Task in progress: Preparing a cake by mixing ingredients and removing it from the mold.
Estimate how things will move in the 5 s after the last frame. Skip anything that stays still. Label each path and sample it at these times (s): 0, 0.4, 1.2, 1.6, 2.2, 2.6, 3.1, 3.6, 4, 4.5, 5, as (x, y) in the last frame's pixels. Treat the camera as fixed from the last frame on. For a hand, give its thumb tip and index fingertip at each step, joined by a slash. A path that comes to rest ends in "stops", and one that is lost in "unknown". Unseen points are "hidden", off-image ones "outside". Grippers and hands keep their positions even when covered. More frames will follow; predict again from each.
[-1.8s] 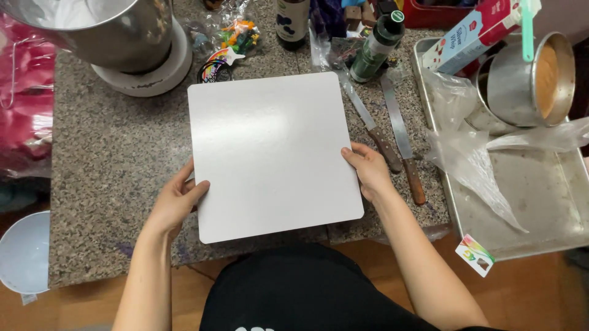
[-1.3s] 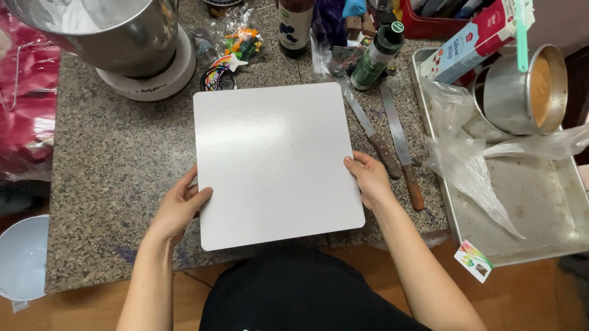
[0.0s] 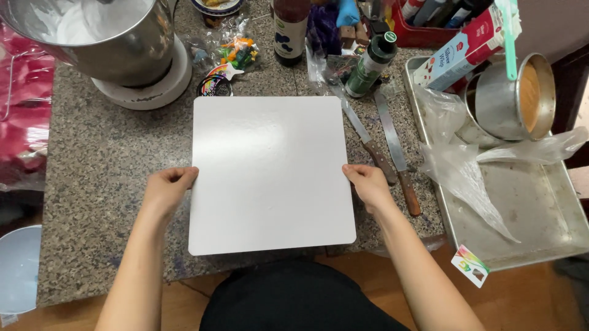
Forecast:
large round sponge cake: (528, 97) (528, 97) (528, 97) (528, 97) (528, 97) (539, 105) (543, 115) (528, 145) (339, 188) (280, 192) (286, 198)
large metal cake pan ring: (515, 97) (515, 97) (515, 97) (515, 97) (515, 97) (529, 103) (532, 113) (526, 143) (338, 191) (282, 195) (288, 201)
left hand: (194, 169)/(195, 173) (206, 131)/(194, 142) (192, 165)/(191, 170) (194, 171)/(194, 182) (231, 166)/(210, 149) (292, 167)/(281, 139) (288, 169)/(276, 141) (291, 159)/(280, 137) (268, 150)/(277, 132) (210, 182)/(226, 148) (210, 187)/(238, 141)
right hand: (344, 167)/(343, 170) (335, 208)/(337, 217) (339, 170)/(340, 175) (339, 171)/(338, 179) (383, 158)/(378, 164) (524, 129)/(497, 136) (512, 137)/(506, 130) (517, 205)/(506, 209) (393, 197)/(379, 187) (348, 166)/(321, 163) (362, 175)/(324, 159)

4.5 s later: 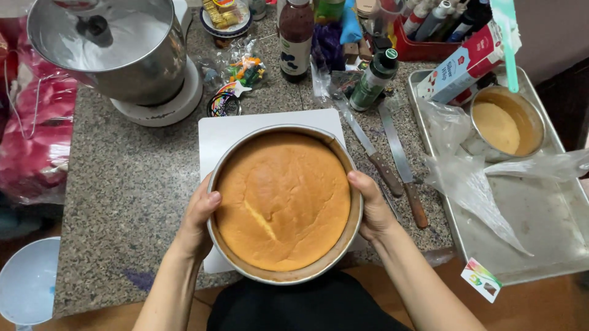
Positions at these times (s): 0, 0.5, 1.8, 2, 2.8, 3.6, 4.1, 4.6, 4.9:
large round sponge cake: (283, 201) (290, 205) (304, 162) (304, 161) (236, 221) (239, 220) (250, 208) (192, 200) (154, 194)
large metal cake pan ring: (285, 204) (292, 208) (299, 172) (302, 166) (238, 220) (241, 218) (233, 246) (229, 254) (129, 284)
left hand: (219, 194)/(234, 163) (219, 198)/(245, 155) (242, 224)/(274, 207) (225, 199)/(271, 193) (202, 207)/(224, 203) (172, 262)/(197, 248) (162, 281)/(188, 264) unknown
right hand: (350, 176)/(325, 175) (364, 184)/(328, 171) (380, 163)/(340, 151) (386, 162)/(343, 146) (330, 156)/(298, 168) (314, 175)/(297, 165) (298, 198)/(277, 202) (285, 220)/(274, 222) (318, 198)/(304, 188)

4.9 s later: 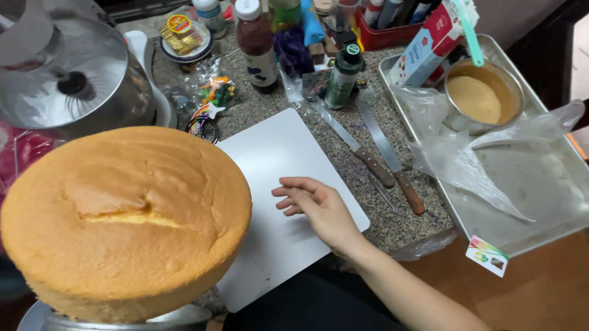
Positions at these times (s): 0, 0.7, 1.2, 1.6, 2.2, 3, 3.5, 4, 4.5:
large round sponge cake: (127, 221) (201, 210) (220, 197) (224, 203) (222, 207) (219, 196) (212, 190) (208, 193) (223, 192)
large metal cake pan ring: (120, 317) outside outside outside outside outside outside outside outside
round removable pan base: hidden hidden hidden hidden (203, 217) (196, 208) (192, 202) (192, 203) (204, 204)
left hand: (124, 296)/(150, 270) (155, 218)/(196, 203) (155, 188)/(187, 167) (184, 199)/(187, 175) (194, 200)/(195, 173) (208, 217)/(183, 164) (188, 190)/(180, 171) (193, 199)/(174, 167) (210, 220)/(171, 167)
right hand: (291, 193)/(277, 185) (239, 208)/(230, 176) (251, 188)/(236, 155) (240, 183)/(223, 160) (199, 188)/(186, 170) (240, 154)/(237, 133) (224, 158)/(225, 117) (183, 180)/(169, 165) (234, 136)/(228, 119)

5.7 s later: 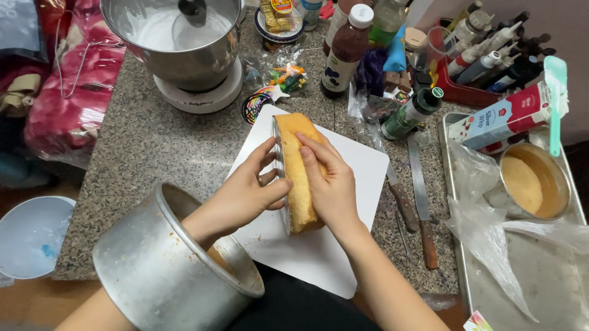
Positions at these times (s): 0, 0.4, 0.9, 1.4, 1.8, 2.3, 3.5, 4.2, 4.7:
large round sponge cake: (300, 173) (306, 179) (302, 165) (303, 170) (310, 176) (307, 167) (310, 173) (307, 176) (328, 183)
large metal cake pan ring: (177, 260) (172, 257) (175, 262) (180, 260) (176, 262) (180, 262) (169, 263) (175, 259) (145, 281)
round removable pan base: (281, 175) (286, 180) (284, 170) (284, 173) (290, 179) (288, 170) (288, 174) (288, 179) (259, 187)
left hand: (290, 182)/(272, 139) (296, 204)/(271, 136) (291, 181)/(277, 145) (293, 187)/(275, 139) (300, 205)/(277, 143) (299, 177)/(286, 145) (295, 203)/(281, 141) (299, 186)/(279, 160) (245, 192)/(245, 161)
right hand: (302, 151)/(298, 137) (335, 135)/(319, 131) (339, 146)/(337, 119) (299, 146)/(294, 131) (346, 132)/(332, 121) (338, 142)/(333, 117) (343, 145)/(320, 132) (308, 150)/(321, 121) (367, 161)/(340, 155)

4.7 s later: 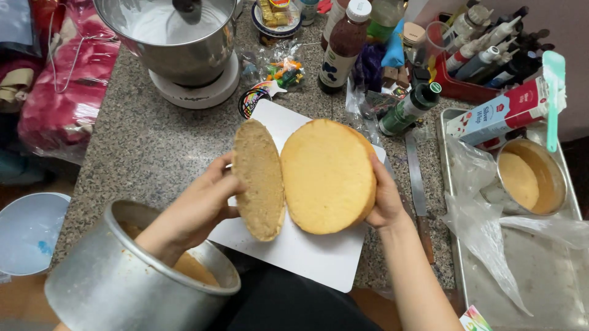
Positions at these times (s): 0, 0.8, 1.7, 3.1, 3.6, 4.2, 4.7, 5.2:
large round sponge cake: (329, 177) (313, 171) (314, 189) (291, 186) stops
large metal cake pan ring: (143, 274) (91, 293) (292, 178) outside outside outside (536, 162) (536, 162)
round removable pan base: (259, 180) (154, 156) outside outside outside (581, 192) (525, 220) (498, 218)
left hand: (244, 185)/(245, 154) (74, 174)/(121, 140) (516, 115)/(576, 127) (421, 262)/(436, 268) (231, 180)/(238, 173) (159, 189)/(169, 192) (221, 193)/(218, 181) (233, 191)/(226, 182)
right hand: (368, 155)/(341, 148) (364, 151)/(334, 142) (347, 212)/(303, 213) outside outside/(583, 226) (584, 222)/(559, 213) (513, 232)/(502, 234) (431, 185)/(430, 175)

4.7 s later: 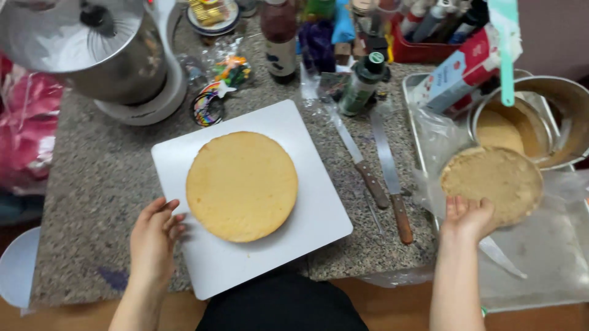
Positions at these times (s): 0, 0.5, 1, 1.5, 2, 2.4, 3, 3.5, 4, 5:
large round sponge cake: (242, 187) (242, 187) (234, 177) (228, 175) (231, 179) (229, 177) stops
round removable pan base: (491, 186) (473, 192) stops
left hand: (166, 212)/(164, 200) (173, 210)/(171, 199) (180, 190)/(192, 187) (186, 180)/(194, 176) (192, 192)/(193, 176) (183, 182)/(158, 160) (191, 135)/(188, 134) (185, 122)/(186, 119) (187, 122)/(186, 123) (264, 200)/(273, 191)
right hand: (485, 198)/(477, 200) (383, 166)/(382, 156) (270, 159)/(271, 160) (257, 161)/(263, 162) (258, 167)/(266, 158) (267, 168)/(280, 153) (279, 171)/(283, 160) (282, 173)/(285, 163) (285, 174)/(289, 162) outside

